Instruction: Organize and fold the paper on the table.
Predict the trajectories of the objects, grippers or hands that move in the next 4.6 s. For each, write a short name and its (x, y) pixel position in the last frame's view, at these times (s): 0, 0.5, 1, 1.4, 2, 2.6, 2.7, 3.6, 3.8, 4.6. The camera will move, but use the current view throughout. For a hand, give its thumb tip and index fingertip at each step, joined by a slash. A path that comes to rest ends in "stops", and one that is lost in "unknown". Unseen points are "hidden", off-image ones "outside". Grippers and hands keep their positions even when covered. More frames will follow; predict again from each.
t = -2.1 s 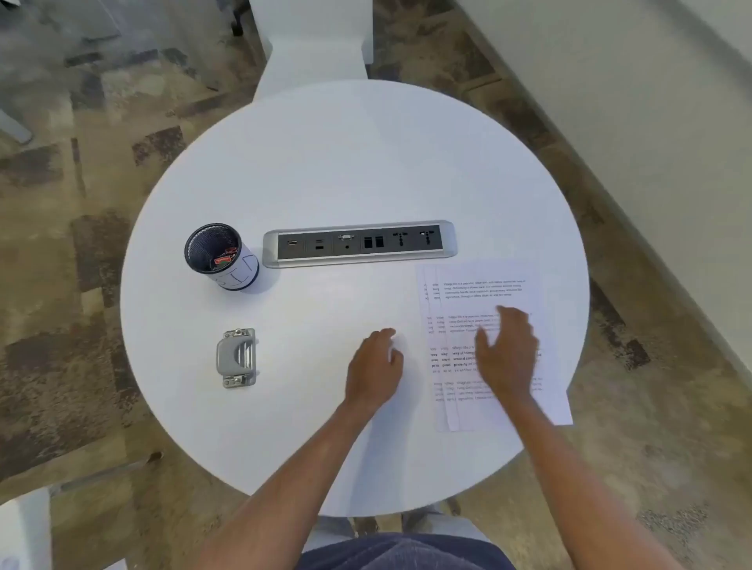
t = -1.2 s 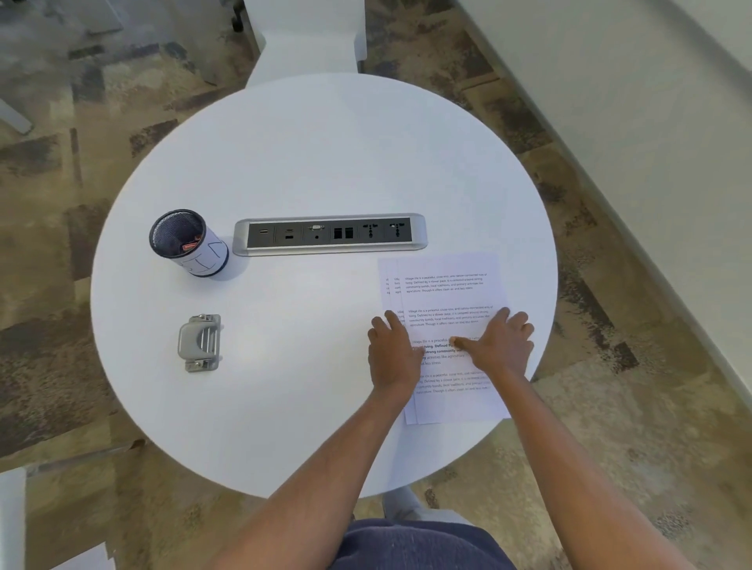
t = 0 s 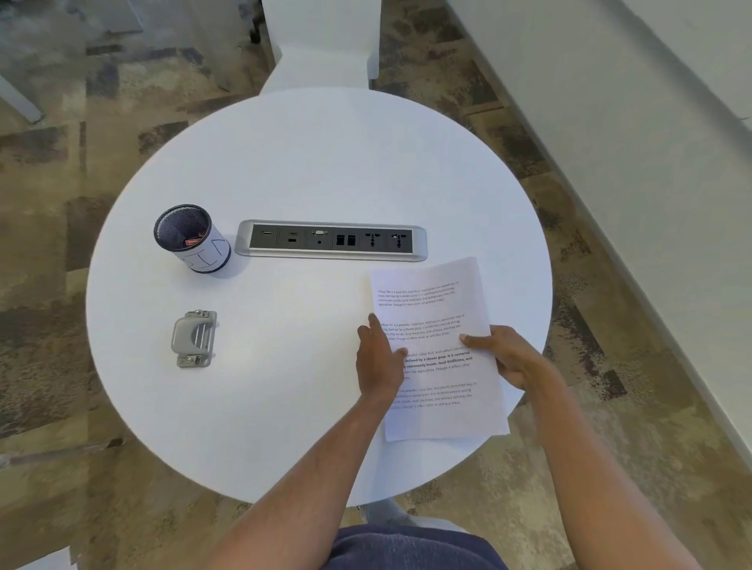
stack of printed white paper: (437, 349) (404, 288) (363, 270) (344, 284) (338, 277) (326, 289) (327, 282) (341, 264) (338, 281) (339, 295)
left hand: (402, 349)/(372, 316) (367, 293)/(364, 282) (316, 263)/(317, 250) (307, 292)/(307, 280) (299, 286)/(302, 274) (301, 253)/(306, 260) (302, 258)/(305, 263) (268, 268)/(267, 257) (272, 286)/(274, 270) (270, 283)/(276, 281)
right hand: (458, 343)/(455, 336) (439, 304)/(430, 288) (394, 281)/(390, 256) (376, 305)/(372, 289) (365, 306)/(366, 280) (403, 273)/(405, 244) (398, 273)/(410, 274) (415, 282)/(420, 272) (405, 316)/(409, 296) (420, 307)/(456, 261)

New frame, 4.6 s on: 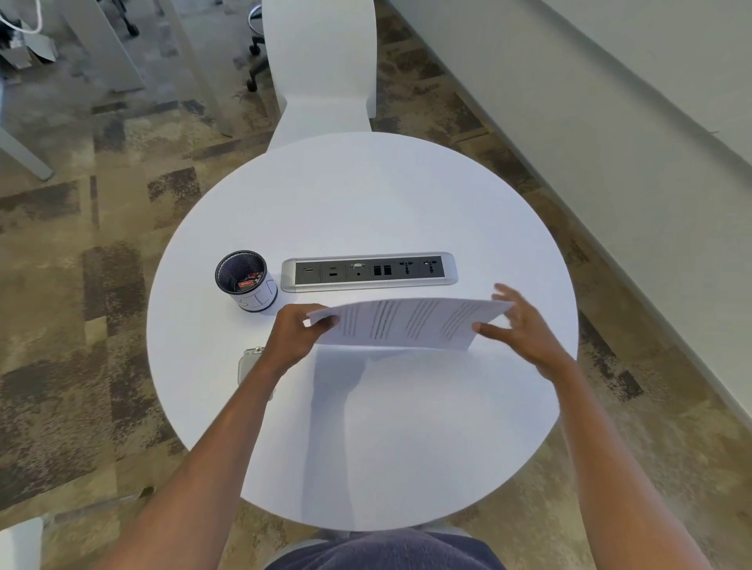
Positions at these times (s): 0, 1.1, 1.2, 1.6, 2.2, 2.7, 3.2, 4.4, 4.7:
stack of printed white paper: (399, 322) (417, 280) (412, 283) (410, 276) (400, 303) (400, 312) (407, 287) (405, 290) (399, 316)
left hand: (336, 316)/(341, 314) (365, 281)/(367, 266) (360, 279)/(363, 267) (357, 274)/(361, 260) (348, 288)/(355, 276) (352, 286)/(356, 289) (379, 259)/(387, 254) (328, 298)/(327, 282) (330, 320)/(331, 309)
right hand: (475, 326)/(498, 282) (445, 288)/(439, 279) (444, 293)/(438, 286) (445, 292)/(440, 281) (443, 307)/(437, 305) (441, 305)/(440, 285) (466, 292)/(460, 263) (473, 303)/(473, 284) (464, 325)/(460, 316)

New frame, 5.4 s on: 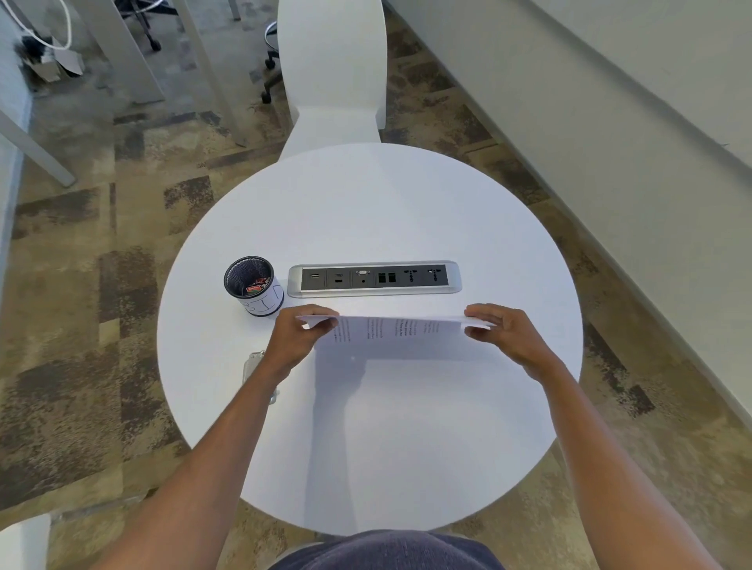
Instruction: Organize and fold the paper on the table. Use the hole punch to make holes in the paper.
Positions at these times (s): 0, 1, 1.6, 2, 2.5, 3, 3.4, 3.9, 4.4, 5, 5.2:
stack of printed white paper: (394, 330) (415, 346) (420, 387) (420, 384) (435, 387) (443, 383) (424, 380) (416, 379) (411, 377) stops
gray metal hole punch: (256, 373) (256, 373) (253, 380) (251, 381) (323, 366) (350, 371) stops
left hand: (335, 323)/(337, 316) (350, 281)/(348, 269) (252, 355)/(247, 369) (255, 372)/(255, 371) (330, 356)/(329, 355) (351, 363)/(352, 361) (350, 359)/(345, 360) (351, 366)/(345, 368) (353, 366)/(345, 369) (353, 361)/(342, 372) (353, 361)/(334, 376)
right hand: (468, 333)/(465, 316) (444, 330)/(441, 337) (447, 382)/(444, 379) (447, 382)/(444, 379) (462, 385)/(459, 381) (469, 381)/(465, 377) (450, 378)/(447, 374) (441, 377)/(438, 373) (435, 373)/(434, 371) stops

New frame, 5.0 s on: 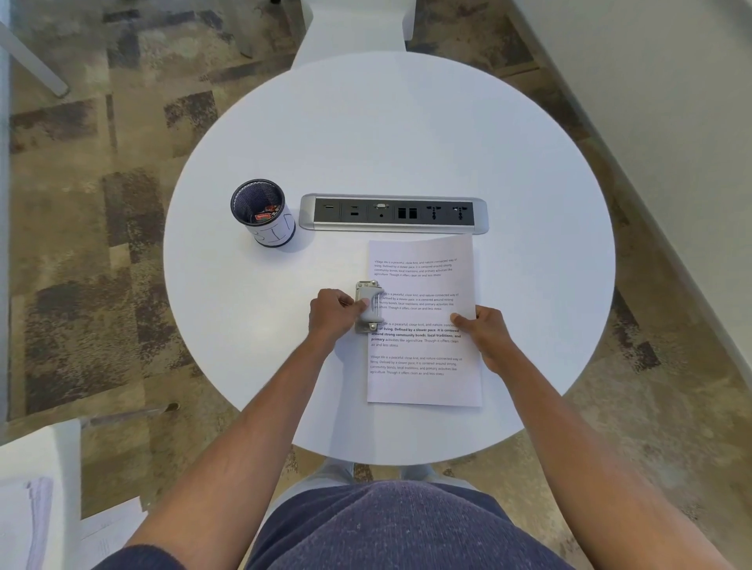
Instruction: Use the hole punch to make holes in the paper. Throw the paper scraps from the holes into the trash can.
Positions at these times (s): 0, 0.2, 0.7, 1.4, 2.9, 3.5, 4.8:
stack of printed white paper: (423, 320) (423, 319) (422, 320) (423, 321) (466, 305) (455, 309) (480, 257)
gray metal hole punch: (369, 306) (369, 305) (369, 306) (368, 307) (261, 308) (249, 306) (252, 307)
left hand: (368, 299)/(356, 310) (368, 299)/(347, 313) (366, 302)/(334, 318) (366, 302)/(335, 317) (252, 305)/(253, 304) (243, 302)/(243, 303) (419, 257)/(417, 248)
right hand: (450, 319)/(448, 319) (449, 318)/(447, 316) (450, 317)/(447, 315) (449, 318)/(447, 315) (491, 306)/(488, 298) (478, 310)/(476, 304) (506, 277)/(502, 254)

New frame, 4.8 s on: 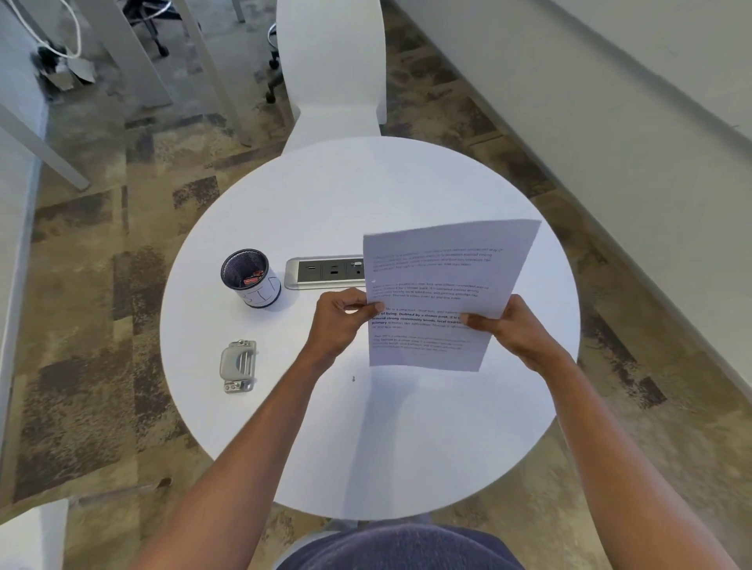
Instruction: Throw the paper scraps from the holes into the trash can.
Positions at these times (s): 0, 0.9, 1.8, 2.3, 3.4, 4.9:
stack of printed white paper: (435, 302) (427, 317) (485, 357) (492, 355) (469, 356) (469, 356)
left hand: (383, 306)/(381, 298) (382, 317)/(379, 303) (443, 351)/(441, 352) (445, 353)/(444, 353) (424, 344)/(419, 351) (337, 406)/(345, 403)
right hand: (461, 318)/(457, 298) (464, 332)/(455, 313) (523, 355)/(523, 356) (531, 353)/(532, 359) (511, 327)/(505, 328) (369, 341)/(365, 346)

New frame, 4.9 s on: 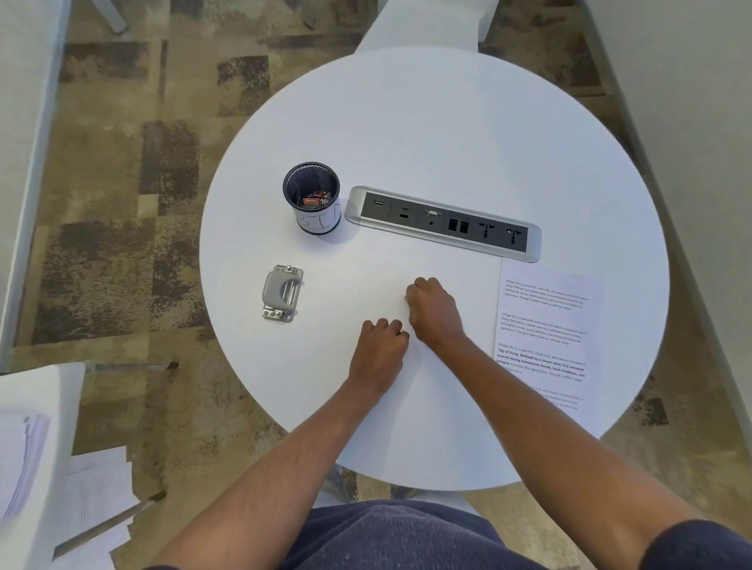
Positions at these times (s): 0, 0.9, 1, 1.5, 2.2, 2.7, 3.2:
left hand: (378, 364)/(390, 365) (363, 316)/(372, 323) (355, 312)/(365, 319) (331, 268)/(339, 268) (286, 185)/(297, 181) (295, 182)/(302, 179) (295, 166)/(303, 168)
right hand: (427, 305)/(421, 309) (441, 296)/(448, 307) (440, 298)/(444, 308) (402, 274)/(400, 282) (327, 176)/(319, 176) (320, 171)/(319, 171) (359, 177)/(366, 169)

